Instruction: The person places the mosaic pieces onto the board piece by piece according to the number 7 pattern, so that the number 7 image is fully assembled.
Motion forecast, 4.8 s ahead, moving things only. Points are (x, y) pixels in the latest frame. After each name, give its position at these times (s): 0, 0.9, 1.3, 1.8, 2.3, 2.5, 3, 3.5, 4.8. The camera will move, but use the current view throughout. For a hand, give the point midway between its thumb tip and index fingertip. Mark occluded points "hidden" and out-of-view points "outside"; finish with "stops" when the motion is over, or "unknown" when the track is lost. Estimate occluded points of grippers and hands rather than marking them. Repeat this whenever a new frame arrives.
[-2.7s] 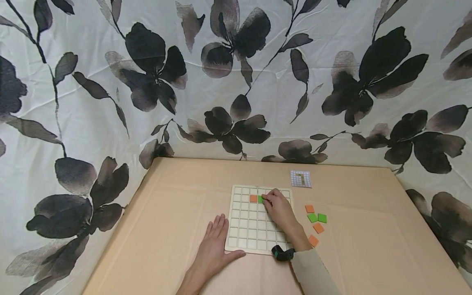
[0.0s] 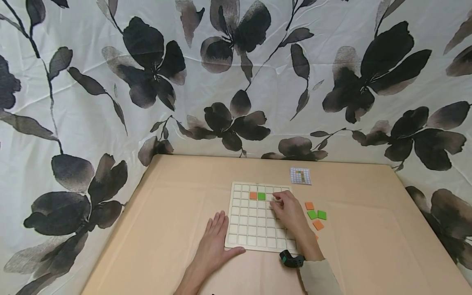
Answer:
right hand: (270, 200) (277, 200) (282, 199) (288, 198) (294, 199) (295, 200) (298, 203) (304, 204) (307, 212)

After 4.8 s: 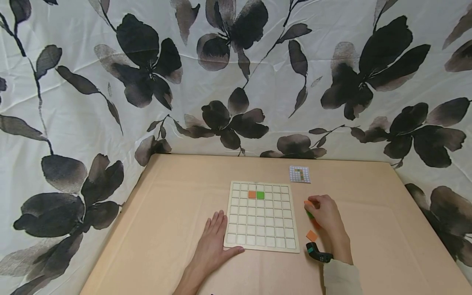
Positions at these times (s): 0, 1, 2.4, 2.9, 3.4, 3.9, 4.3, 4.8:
orange square mosaic tile: (308, 204) (307, 202) (307, 201) (306, 200) (305, 200) (304, 200) (302, 198) (299, 197)
right hand: (307, 205) (306, 204) (307, 202) (306, 201) (306, 200) (305, 200) (304, 199) (300, 197)

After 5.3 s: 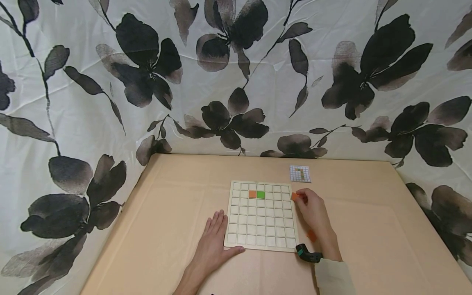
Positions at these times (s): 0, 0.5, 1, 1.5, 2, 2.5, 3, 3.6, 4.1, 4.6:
orange square mosaic tile: (295, 197) (291, 197) (286, 197) (281, 199) (277, 201) (274, 201) (270, 200) stops
right hand: (296, 197) (291, 197) (287, 197) (281, 199) (277, 201) (274, 201) (270, 200) (270, 199) (269, 199) (268, 202)

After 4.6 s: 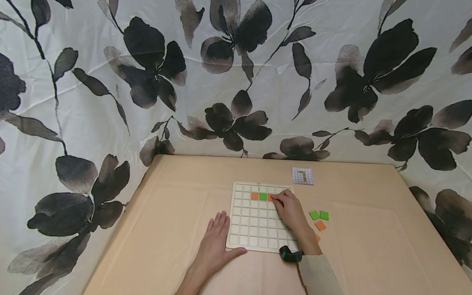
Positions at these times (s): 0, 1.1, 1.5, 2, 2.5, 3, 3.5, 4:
right hand: (271, 200) (272, 201) (272, 202) (274, 202) (277, 203) (281, 204) (288, 204) (297, 202)

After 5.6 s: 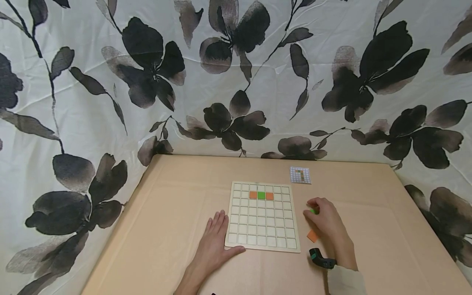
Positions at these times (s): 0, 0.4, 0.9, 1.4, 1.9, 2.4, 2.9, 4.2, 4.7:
green square mosaic tile: (312, 212) (312, 212) (312, 212) (310, 211) (311, 211) (309, 211) (309, 210) (309, 206) (308, 204)

